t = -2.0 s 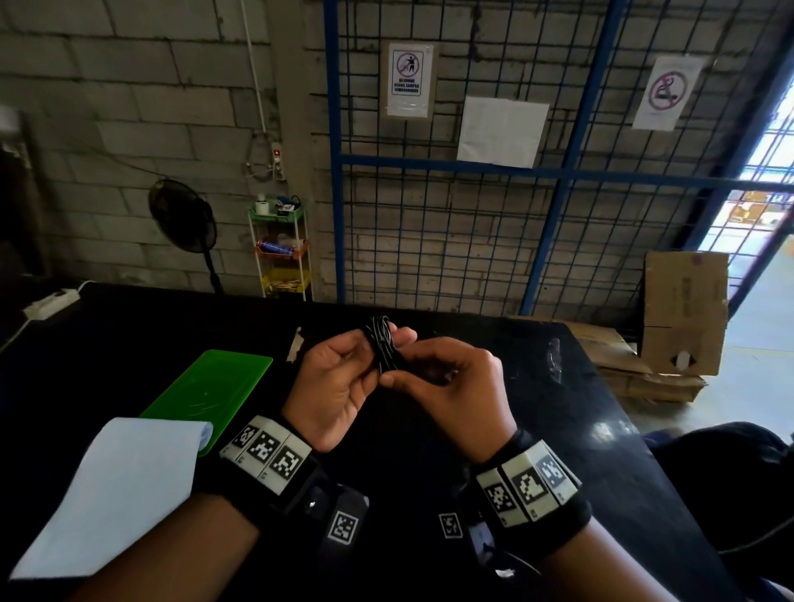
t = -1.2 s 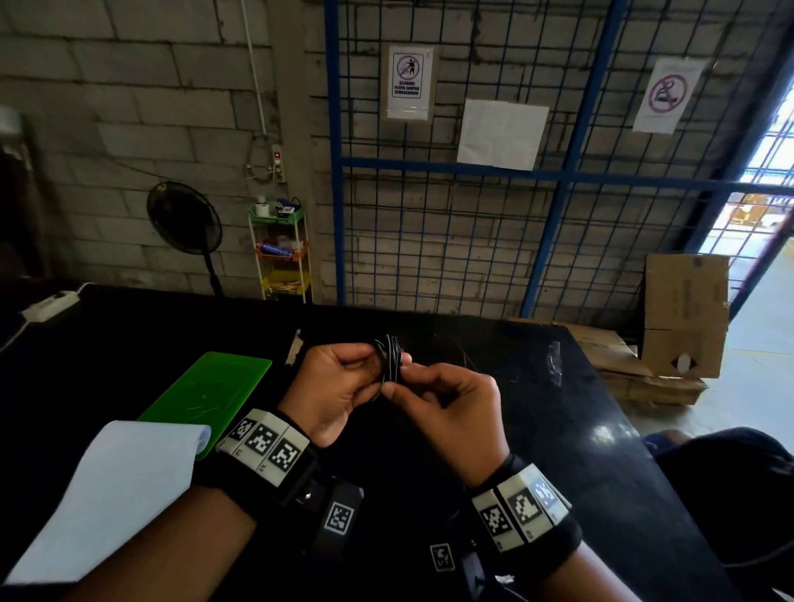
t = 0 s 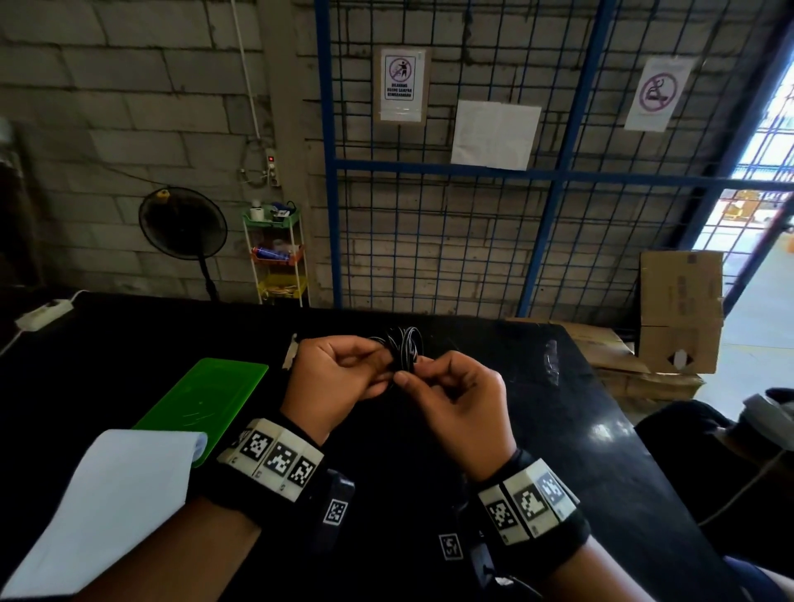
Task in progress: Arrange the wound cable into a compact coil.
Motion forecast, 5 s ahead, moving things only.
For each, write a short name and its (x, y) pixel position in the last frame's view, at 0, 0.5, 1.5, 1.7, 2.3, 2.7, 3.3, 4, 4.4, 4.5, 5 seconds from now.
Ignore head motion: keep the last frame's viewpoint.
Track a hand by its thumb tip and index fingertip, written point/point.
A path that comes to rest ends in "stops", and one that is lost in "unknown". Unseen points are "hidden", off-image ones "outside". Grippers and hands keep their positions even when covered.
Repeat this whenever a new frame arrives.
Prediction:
black coiled cable: (403, 349) (407, 344) (416, 346) (407, 346) (413, 339) (418, 338) (416, 333) (410, 339) (406, 350) (409, 352) (412, 355)
left hand: (388, 354)/(389, 354) (388, 349)/(384, 344) (394, 367)/(398, 350) (382, 350)/(395, 344) (393, 364)/(392, 339) (395, 360)/(399, 326) (405, 358)/(397, 323) (402, 356)/(393, 323) (390, 360)/(390, 330) (393, 364)/(393, 335) (398, 363)/(406, 331)
right hand: (401, 380)/(414, 378) (406, 374)/(420, 370) (417, 370)/(429, 369) (407, 374)/(420, 373) (413, 372)/(428, 367) (410, 374)/(422, 361) (413, 361)/(420, 341) (402, 385)/(414, 365) (418, 374)/(421, 336) (416, 375)/(417, 347) (424, 366)/(428, 335)

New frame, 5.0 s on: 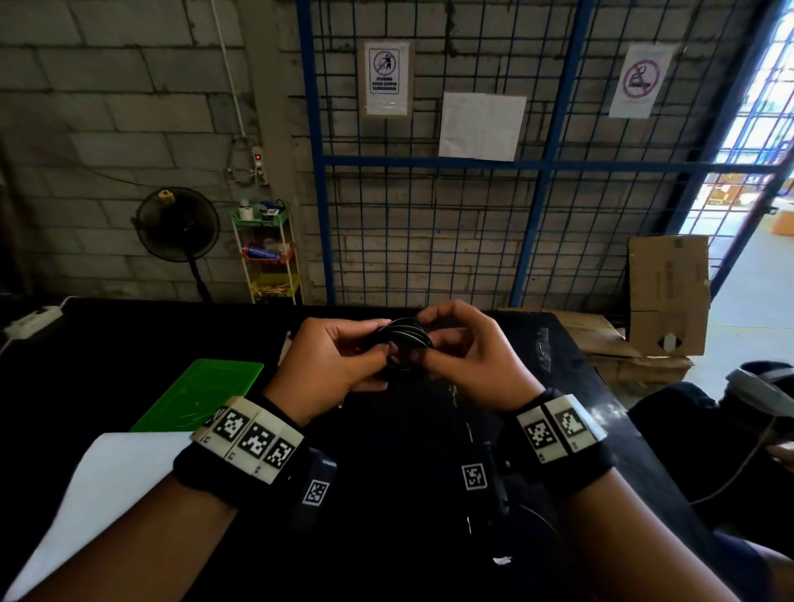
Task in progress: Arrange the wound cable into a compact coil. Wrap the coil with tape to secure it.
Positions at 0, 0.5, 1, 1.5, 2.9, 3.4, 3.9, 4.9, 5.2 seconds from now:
black coiled cable: (402, 344) (406, 338) (416, 334) (410, 333) (450, 388) (476, 452) (449, 458) (458, 435) (456, 429)
small piece of tape: hidden hidden hidden hidden hidden (495, 515) (478, 525) (496, 445) (497, 438)
left hand: (389, 351)/(395, 320) (379, 333)/(372, 321) (412, 356)/(396, 315) (394, 346)/(396, 323) (441, 389)/(440, 357) (470, 448)/(465, 428) (445, 455)/(439, 437) (450, 434)/(446, 410) (447, 429)/(446, 403)
right hand: (414, 353)/(417, 324) (421, 356)/(427, 331) (428, 349)/(436, 328) (421, 347)/(427, 325) (462, 400)/(462, 381) (499, 471)/(490, 446) (476, 540)/(472, 520) (505, 453)/(490, 442) (490, 459)/(492, 442)

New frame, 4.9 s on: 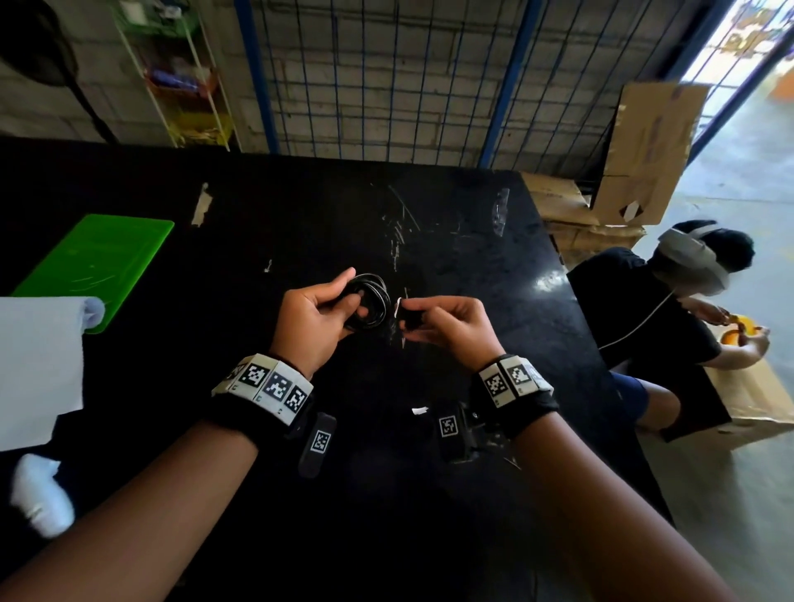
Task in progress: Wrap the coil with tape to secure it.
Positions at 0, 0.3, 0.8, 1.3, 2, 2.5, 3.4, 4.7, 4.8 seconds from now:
black coiled cable: (366, 302) (363, 294) (364, 289) (372, 278) (376, 279) (374, 276) (381, 275) (401, 278) (404, 278)
small piece of tape: (406, 312) (408, 305) (411, 299) (416, 290) (416, 284) (420, 282) (419, 280) (432, 277) (435, 277)
left hand: (355, 300)/(354, 273) (351, 294)/(352, 265) (352, 290)/(352, 259) (360, 277)/(360, 242) (362, 278)/(365, 239) (360, 277)/(361, 237) (370, 273)/(370, 234) (386, 275)/(391, 239) (388, 275)/(394, 239)
right hand: (419, 319)/(404, 308) (401, 326)/(406, 308) (412, 308)/(410, 300) (414, 302)/(417, 287) (417, 296)/(433, 297) (410, 295)/(430, 282) (411, 295)/(412, 269) (400, 294)/(398, 244) (400, 306)/(401, 242)

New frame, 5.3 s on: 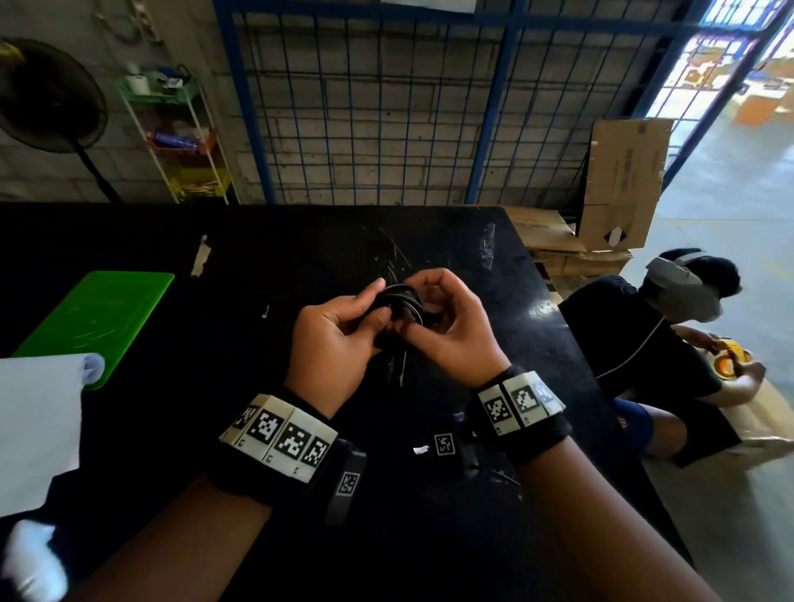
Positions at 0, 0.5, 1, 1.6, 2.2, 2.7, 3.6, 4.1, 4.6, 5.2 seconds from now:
black coiled cable: (398, 312) (394, 313) (400, 316) (388, 297) (393, 298) (392, 309) (382, 304) (384, 295) (380, 301) (386, 304)
small piece of tape: (428, 315) (431, 310) (413, 307) (393, 304) (404, 298) (408, 307) (392, 304) (400, 293) (396, 302) (402, 303)
left hand: (385, 314)/(388, 280) (382, 312)/(381, 279) (396, 313)/(397, 278) (377, 289)/(374, 265) (390, 298)/(381, 276) (398, 302)/(377, 297) (382, 298)/(364, 296) (376, 295)/(361, 289) (373, 300)/(357, 293) (380, 305)/(362, 295)
right hand: (394, 325)/(410, 289) (400, 339)/(414, 282) (410, 332)/(424, 294) (405, 316)/(404, 304) (419, 308)/(420, 301) (418, 317)/(417, 311) (406, 312)/(404, 302) (413, 307)/(412, 305) (408, 315)/(406, 313) (414, 309)/(414, 303)

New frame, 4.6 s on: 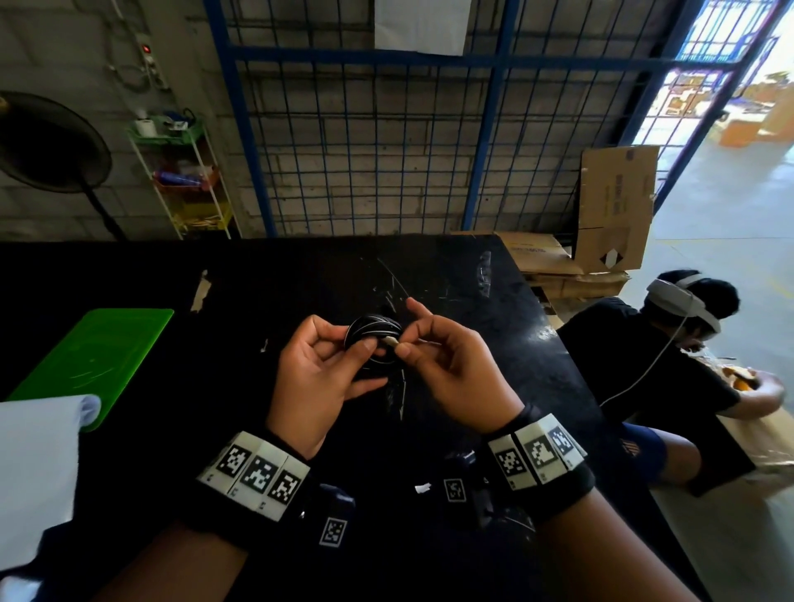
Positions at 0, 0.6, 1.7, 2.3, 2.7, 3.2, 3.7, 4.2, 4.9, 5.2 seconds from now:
black coiled cable: (373, 343) (379, 345) (391, 353) (400, 351) (399, 352) (399, 350) (400, 348) (395, 346) (395, 361) (395, 361)
small piece of tape: (390, 343) (395, 344) (402, 348) (409, 343) (406, 344) (408, 337) (411, 336) (410, 332) (405, 346) (403, 343)
left hand: (366, 342)/(350, 336) (372, 348)/(355, 337) (380, 347)/(386, 324) (385, 343)/(388, 325) (381, 341)/(379, 322) (382, 342)/(381, 323) (385, 339)/(388, 321) (383, 349)/(379, 313) (379, 370)/(378, 328) (381, 368)/(384, 334)
right hand: (402, 355)/(400, 354) (407, 349)/(407, 344) (419, 352)/(418, 341) (426, 340)/(424, 331) (430, 341)/(425, 332) (422, 333)/(419, 319) (421, 333)/(422, 319) (420, 327)/(418, 318) (414, 338)/(408, 326) (414, 339)/(411, 317)

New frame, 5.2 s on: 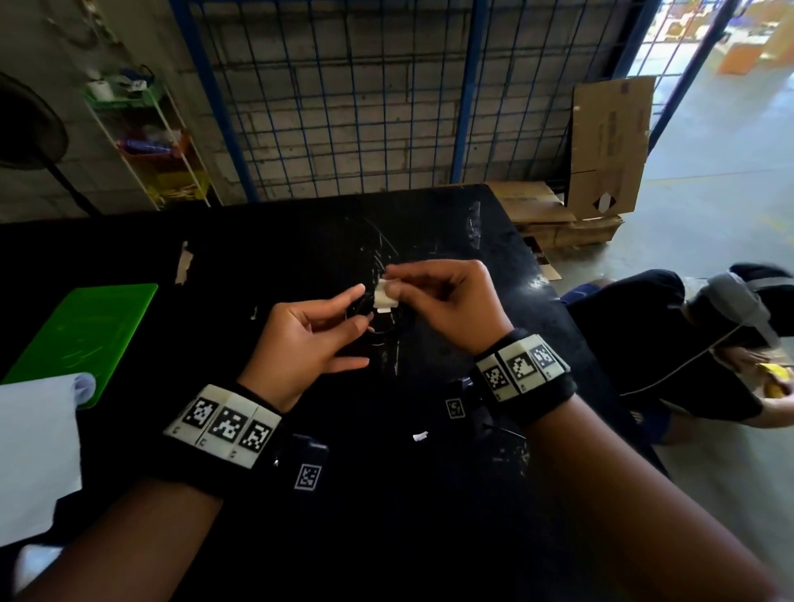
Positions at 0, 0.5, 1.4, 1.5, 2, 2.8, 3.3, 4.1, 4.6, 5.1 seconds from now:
black coiled cable: (378, 313) (375, 318) (370, 326) (370, 320) (359, 299) (377, 301) (380, 303) (384, 302) (390, 299) (395, 303)
small piece of tape: (386, 294) (373, 294) (367, 302) (367, 295) (353, 274) (370, 274) (370, 274) (374, 276) (378, 273) (386, 278)
small piece of tape: (419, 436) (419, 436) (404, 364) (403, 347) (392, 328) (393, 337) (387, 319) (387, 317) (395, 304) (397, 303)
left hand: (364, 321)/(365, 286) (351, 327)/(350, 294) (348, 337)/(345, 302) (348, 332)/(344, 297) (337, 317)/(331, 277) (350, 313)/(342, 278) (353, 317)/(348, 280) (362, 314)/(354, 282) (368, 312)/(360, 279) (372, 316)/(363, 278)
right hand: (396, 289)/(392, 268) (414, 412)/(410, 402) (413, 378)/(402, 370) (413, 370)/(398, 353) (404, 343)/(393, 333) (404, 354)/(396, 332) (399, 341)/(399, 318) (407, 333)/(422, 274) (414, 323)/(419, 272) (412, 324)/(417, 262)

